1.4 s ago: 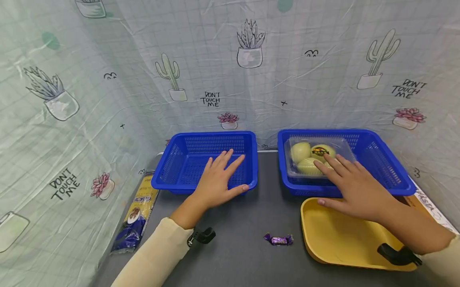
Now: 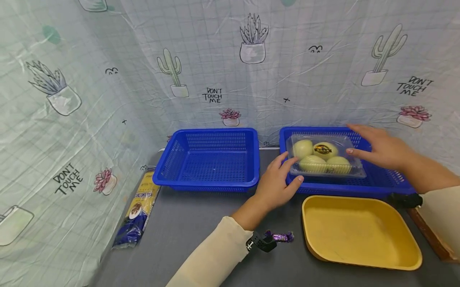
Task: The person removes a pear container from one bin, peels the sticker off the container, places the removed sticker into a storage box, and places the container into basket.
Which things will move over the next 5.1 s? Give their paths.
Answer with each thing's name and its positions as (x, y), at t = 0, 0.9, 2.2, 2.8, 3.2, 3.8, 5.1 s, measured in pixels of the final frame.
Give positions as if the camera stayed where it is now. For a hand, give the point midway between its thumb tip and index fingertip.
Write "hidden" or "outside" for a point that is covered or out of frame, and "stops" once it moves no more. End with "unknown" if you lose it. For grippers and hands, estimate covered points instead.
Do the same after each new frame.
clear plastic container of pears: (325, 156) (325, 156) (322, 154) (326, 153) (327, 151) (330, 146) (343, 150)
round black and yellow sticker: (323, 149) (323, 149) (321, 148) (322, 148) (322, 145) (326, 140) (334, 141)
left hand: (298, 167) (292, 166) (292, 165) (292, 165) (292, 164) (293, 165) (290, 140)
right hand: (347, 139) (348, 137) (340, 142) (339, 141) (343, 135) (348, 130) (362, 133)

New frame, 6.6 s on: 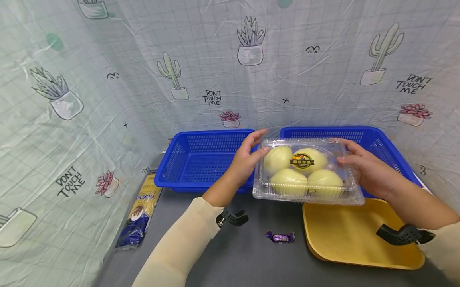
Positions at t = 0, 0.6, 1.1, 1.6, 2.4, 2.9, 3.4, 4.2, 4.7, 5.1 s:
clear plastic container of pears: (307, 171) (287, 186) (268, 199) (253, 210) (230, 224) (218, 233) (211, 239) (203, 247) stops
round black and yellow sticker: (302, 161) (283, 175) (265, 189) (251, 199) (229, 213) (217, 224) (211, 231) (201, 242) stops
left hand: (267, 139) (249, 148) (229, 160) (216, 171) (190, 188) (183, 199) (175, 208) (172, 214) (173, 216) (174, 223)
right hand: (334, 149) (316, 163) (297, 176) (282, 185) (260, 199) (247, 208) (240, 215) (231, 225) stops

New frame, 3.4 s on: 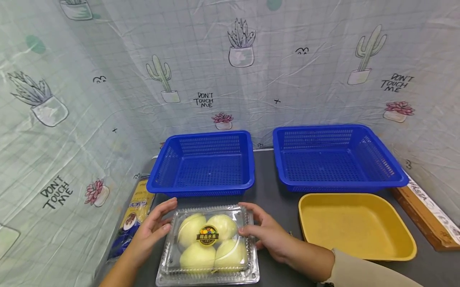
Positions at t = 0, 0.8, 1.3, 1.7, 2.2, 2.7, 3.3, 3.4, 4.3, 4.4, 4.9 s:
clear plastic container of pears: (208, 244) (200, 253) stops
round black and yellow sticker: (208, 235) (198, 247) stops
left hand: (170, 213) (166, 220) (167, 222) (169, 230) (172, 236) stops
right hand: (237, 217) (228, 228) (228, 231) (228, 229) (220, 231) (202, 243) (198, 248) (202, 250) stops

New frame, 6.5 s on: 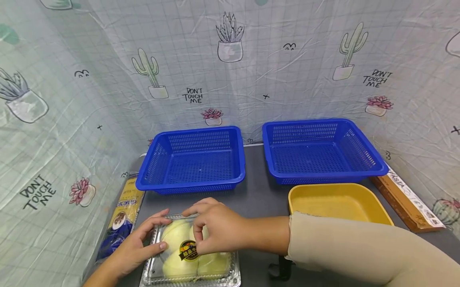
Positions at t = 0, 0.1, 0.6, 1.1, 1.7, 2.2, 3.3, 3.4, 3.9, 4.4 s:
round black and yellow sticker: (189, 250) (193, 249) (220, 236) (254, 226) (292, 213) (310, 210) (317, 217) stops
right hand: (201, 246) (205, 242) (232, 231) (264, 222) (301, 211) (319, 209) (322, 213) (323, 214) (326, 216) (322, 210)

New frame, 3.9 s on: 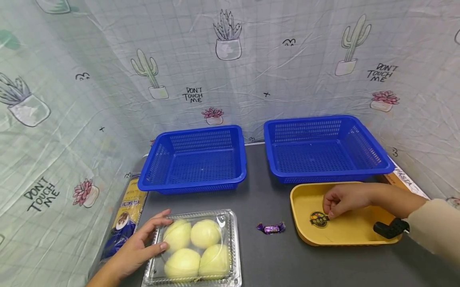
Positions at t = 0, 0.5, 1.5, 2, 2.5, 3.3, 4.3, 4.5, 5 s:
left hand: (167, 233) (165, 231) (142, 184) (143, 179) stops
right hand: (329, 216) (324, 210) (280, 199) (253, 203) (233, 213) (220, 221) (217, 226) (218, 227) (223, 227)

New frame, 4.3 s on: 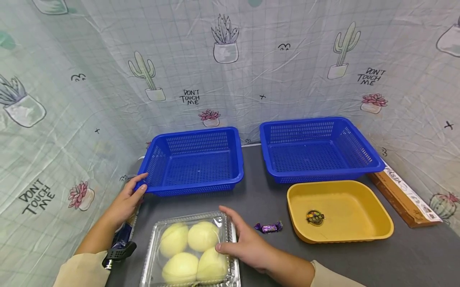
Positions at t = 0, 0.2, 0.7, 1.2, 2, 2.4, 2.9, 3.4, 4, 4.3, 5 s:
clear plastic container of pears: (190, 251) (190, 252) (194, 253) (207, 243) (222, 198) (217, 156) (199, 150) (192, 150) (185, 154) (185, 154) (185, 158)
right hand: (216, 226) (217, 227) (222, 227) (236, 217) (255, 171) (248, 135) (223, 128) (213, 130) (202, 132) (199, 134) (199, 142)

